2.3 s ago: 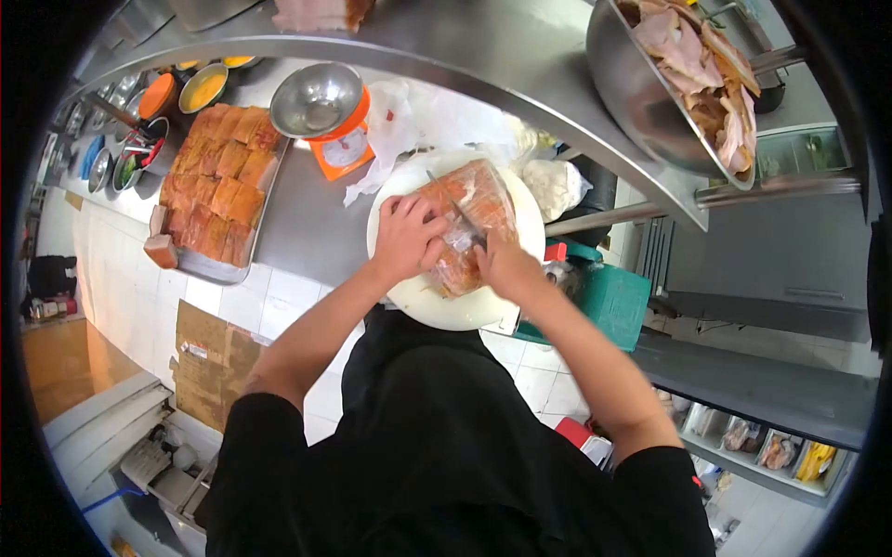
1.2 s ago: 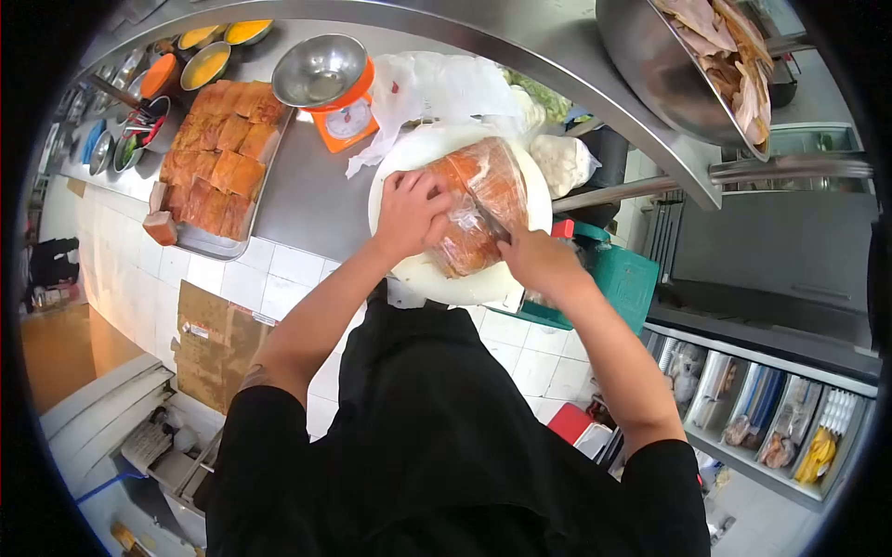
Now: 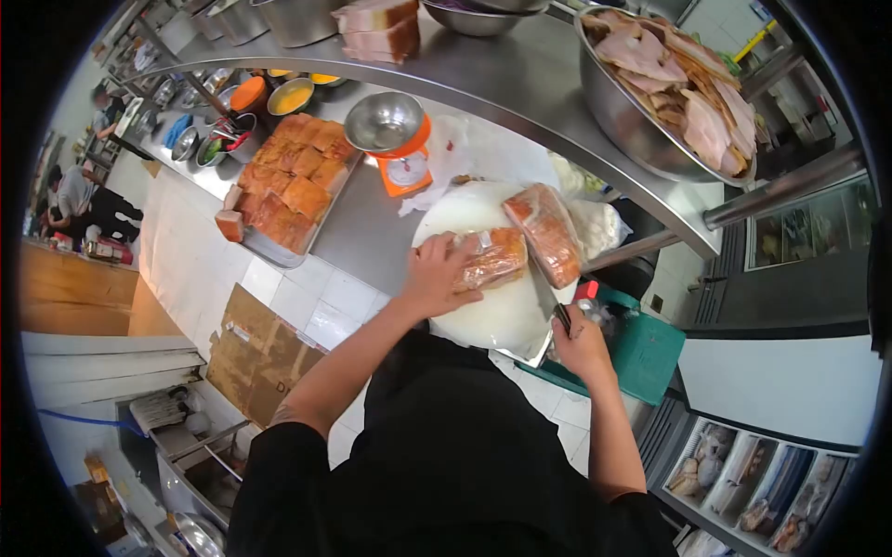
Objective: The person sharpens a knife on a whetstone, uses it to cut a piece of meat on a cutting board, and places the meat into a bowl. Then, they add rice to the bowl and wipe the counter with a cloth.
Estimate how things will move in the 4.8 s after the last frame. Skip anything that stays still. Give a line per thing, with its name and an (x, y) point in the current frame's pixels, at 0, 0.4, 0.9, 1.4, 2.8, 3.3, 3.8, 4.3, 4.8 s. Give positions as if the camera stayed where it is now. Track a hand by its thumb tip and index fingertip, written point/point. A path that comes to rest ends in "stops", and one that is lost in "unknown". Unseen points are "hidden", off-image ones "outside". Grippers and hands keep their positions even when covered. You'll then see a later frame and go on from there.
black-handled kitchen knife: (549, 298) (514, 289) (485, 292) (485, 287) (519, 354) (516, 328) hidden hidden hidden
plastic-wrapped pork piece: (485, 259) (471, 269) (471, 270) (475, 262) (475, 179) (480, 189) (480, 189) (480, 189) hidden
small plastic-wrapped pork piece: hidden hidden hidden hidden (492, 247) (492, 247) (430, 265) hidden hidden
left hand: (472, 293)/(468, 237) (453, 252)/(443, 238) (450, 246)/(447, 242) (456, 287)/(458, 267) (488, 205)/(471, 171) (483, 256)/(481, 227) (260, 355)/(252, 340) (170, 313)/(167, 304) (215, 367)/(221, 365)
right hand: (557, 321)/(564, 312) (532, 331)/(541, 310) (497, 334)/(512, 313) (495, 324)/(511, 324) (530, 388)/(543, 390) (542, 366)/(541, 344) (381, 337)/(373, 323) (207, 261)/(206, 258) (126, 217)/(124, 214)

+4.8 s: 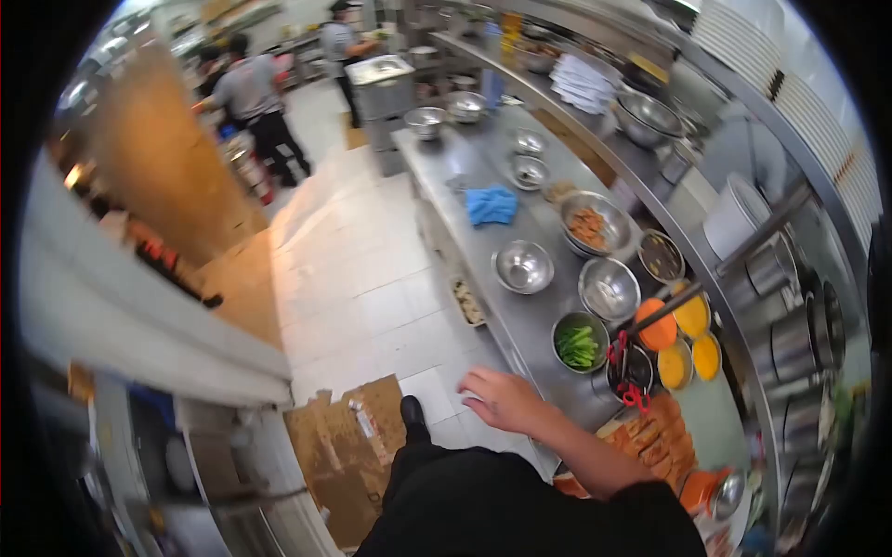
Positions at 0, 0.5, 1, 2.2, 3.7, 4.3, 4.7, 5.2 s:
small steel bowl: (523, 266) (523, 266) (523, 266) (523, 252) (375, 105) (344, 61) (358, 42) (391, 34)
large steel mixing bowl: (594, 224) (594, 224) (594, 224) (590, 225) (579, 203) stops
left hand: (386, 523)/(388, 518) (319, 246)/(329, 238) (413, 118)/(411, 112) (506, 232)/(512, 232) (364, 116)/(362, 120) (335, 80)/(334, 83) (351, 53)/(351, 54) (388, 47)/(389, 50)
right hand: (469, 402)/(468, 392) (570, 251)/(570, 257) (595, 254)/(588, 261) (590, 251)/(587, 257) (392, 120)/(393, 123) (358, 72)/(359, 75) (400, 82)/(400, 85) (323, 122)/(321, 127)

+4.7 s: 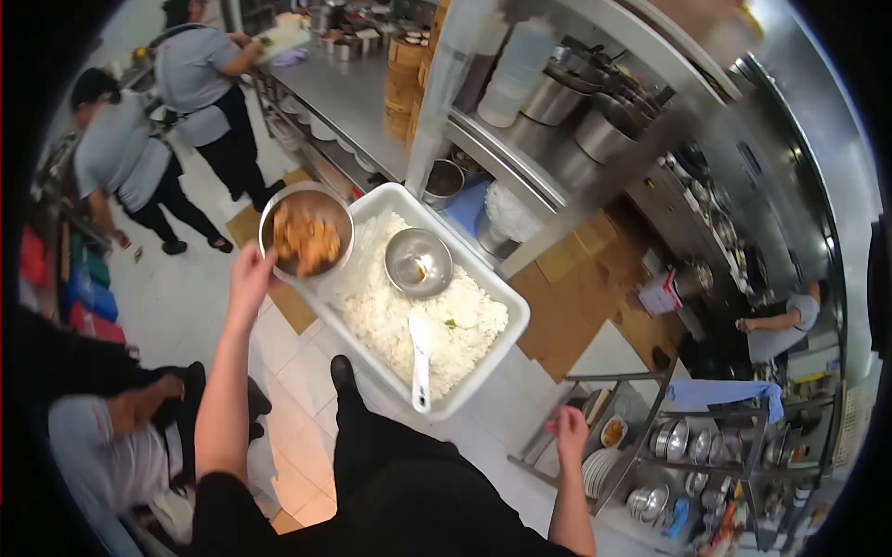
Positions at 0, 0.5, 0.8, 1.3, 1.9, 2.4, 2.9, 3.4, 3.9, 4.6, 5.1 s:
small steel bowl: (307, 233) (351, 87) (351, 87) hidden hidden hidden hidden hidden hidden hidden hidden
left hand: (275, 252)/(276, 255) (333, 118)/(332, 122) (276, 313)/(272, 302) (349, 413)/(346, 407) (539, 523)/(546, 522) outside outside (666, 546)/(672, 542) (664, 537)/(671, 530) outside outside
right hand: (564, 418)/(558, 417) (420, 540)/(416, 541) (389, 544)/(386, 543) outside outside outside (669, 547)/(670, 544) (665, 533)/(668, 528) (769, 533)/(775, 530) (761, 540)/(769, 536) outside

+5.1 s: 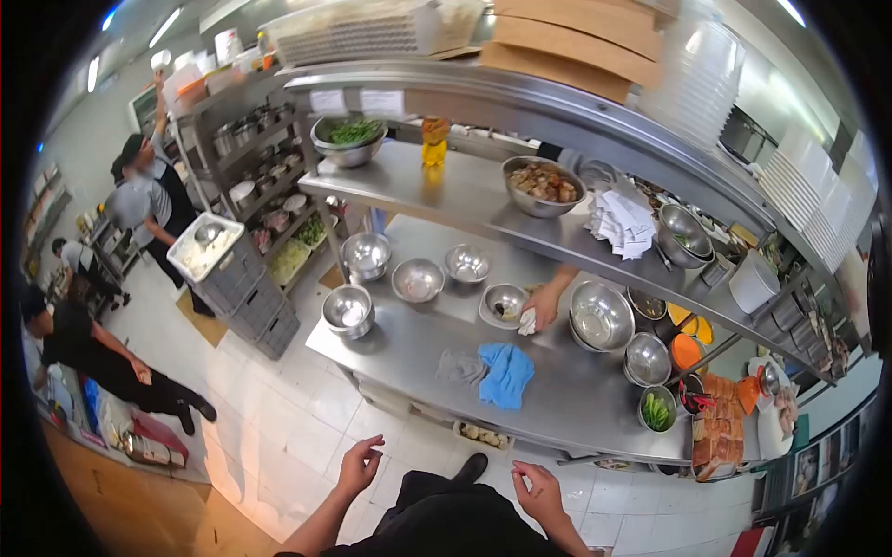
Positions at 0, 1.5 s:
left hand: (377, 455)/(380, 437) (517, 516)/(529, 493)
right hand: (515, 476)/(515, 465) outside/(576, 553)

